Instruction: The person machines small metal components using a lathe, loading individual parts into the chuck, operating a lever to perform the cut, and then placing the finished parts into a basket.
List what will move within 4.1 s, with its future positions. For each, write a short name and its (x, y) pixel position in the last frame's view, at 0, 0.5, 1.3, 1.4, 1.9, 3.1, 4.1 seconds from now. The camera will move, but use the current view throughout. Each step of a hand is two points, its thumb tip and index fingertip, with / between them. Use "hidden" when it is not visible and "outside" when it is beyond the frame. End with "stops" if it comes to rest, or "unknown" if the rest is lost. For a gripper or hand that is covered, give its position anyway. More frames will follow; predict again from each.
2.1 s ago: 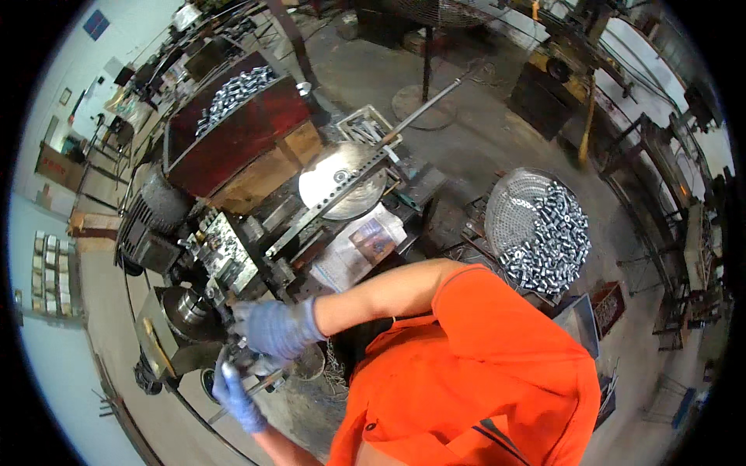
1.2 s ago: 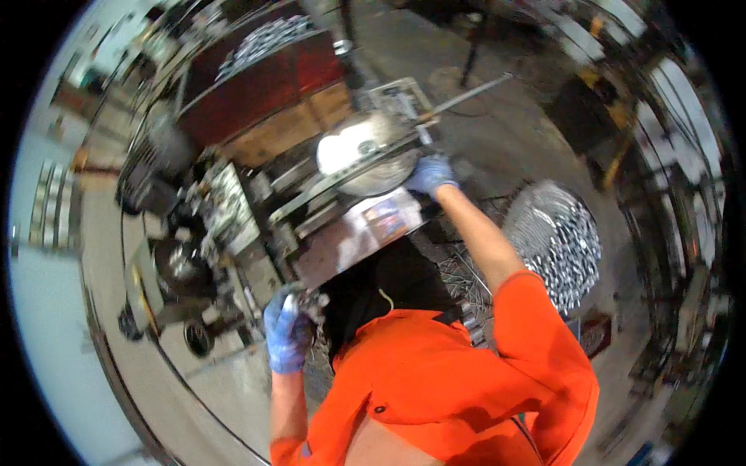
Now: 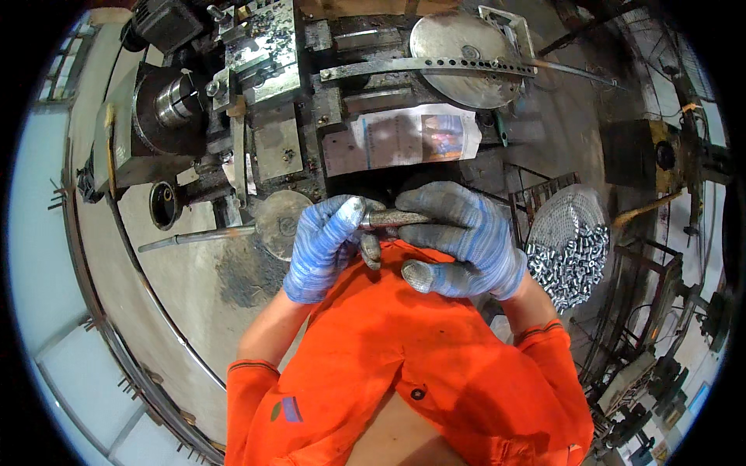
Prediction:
small hollow metal sleeve: (364, 219) (367, 213) (366, 214) (367, 211) outside hidden hidden
cylindrical metal plug gauge: (399, 218) (403, 211) (410, 208) (410, 208) (483, 189) hidden (422, 160)
left hand: (353, 204)/(381, 210) (364, 215)/(376, 196) (370, 225)/(374, 197) (371, 223)/(376, 194) outside (157, 166)/(157, 150) (316, 160)/(345, 162)
right hand: (410, 269)/(406, 232) (410, 264)/(411, 227) (414, 260)/(415, 227) (418, 257)/(420, 225) (487, 213)/(485, 197) (562, 221)/(573, 223) (425, 197)/(421, 179)

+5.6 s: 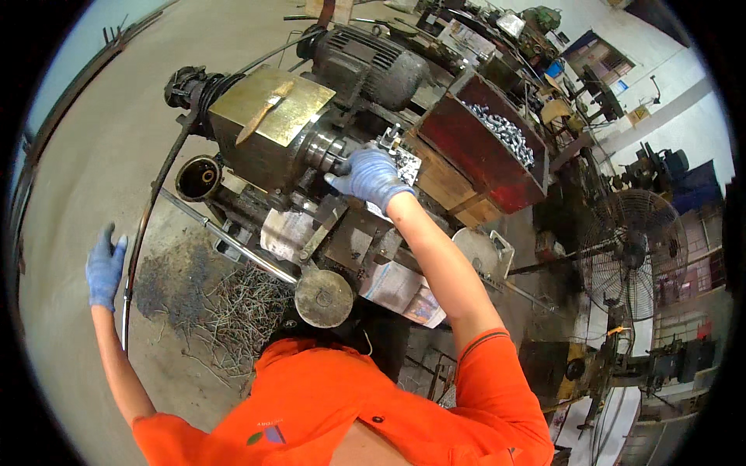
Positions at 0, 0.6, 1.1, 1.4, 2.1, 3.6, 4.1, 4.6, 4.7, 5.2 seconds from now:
long curved chuck lever: (142, 227) (144, 227) (123, 213) (122, 215) (120, 193) (124, 227) stops
wooden-handled brush: (265, 112) (265, 112) (265, 112) (265, 112) (265, 112) (265, 112) (334, 172) (300, 143) (268, 118) (268, 113)
feed lever with large disc: (527, 296) (527, 296) (527, 296) (527, 296) (527, 296) (518, 307) (522, 322) (520, 330) (515, 335) (498, 358)
lathe carriage with tool block: (399, 163) (399, 163) (399, 163) (399, 163) (399, 163) (380, 176) (384, 173) (381, 176) stops
left hand: (126, 237)/(116, 224) (141, 284)/(132, 282) (109, 256)/(105, 249) (109, 251)/(107, 248) (100, 227)/(100, 222) (239, 129)/(225, 102) (333, 183)/(331, 171) (295, 164)/(293, 149) (268, 137)/(266, 121) (177, 189)/(178, 193)
right hand: (330, 178)/(351, 170) (323, 171)/(340, 165) (328, 179)/(349, 168) (315, 171)/(339, 158) (333, 169)/(352, 165) (515, 308)/(524, 309) (514, 317)/(522, 320) (511, 323)/(519, 327) (507, 327)/(515, 331) (501, 398)/(506, 403)

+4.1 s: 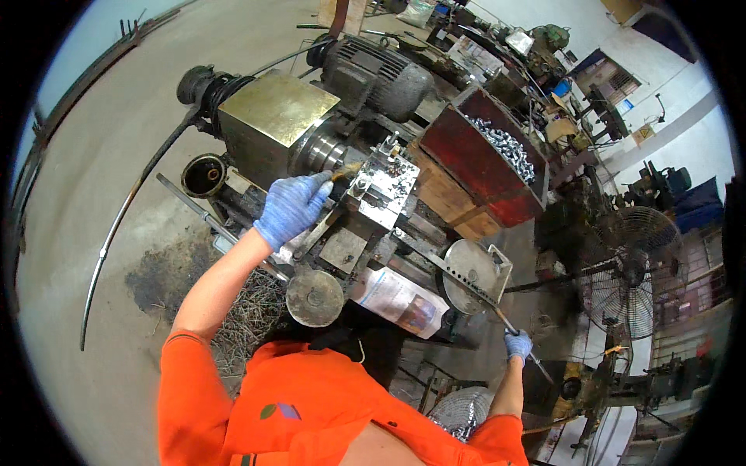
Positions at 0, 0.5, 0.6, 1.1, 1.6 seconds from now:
wooden-handled brush: (331, 177) (300, 148) (271, 122) stops
feed lever with large disc: (516, 336) (514, 343) (509, 348) (491, 372) (487, 379)
left hand: (328, 187)/(327, 175) (291, 165)/(290, 152) (268, 138)/(267, 123) (180, 185)/(180, 189) (198, 195)/(194, 208)
right hand: (509, 330)/(516, 334) (506, 336)/(514, 341) (501, 341)/(509, 345) (494, 412)/(499, 417) (486, 428)/(491, 432)

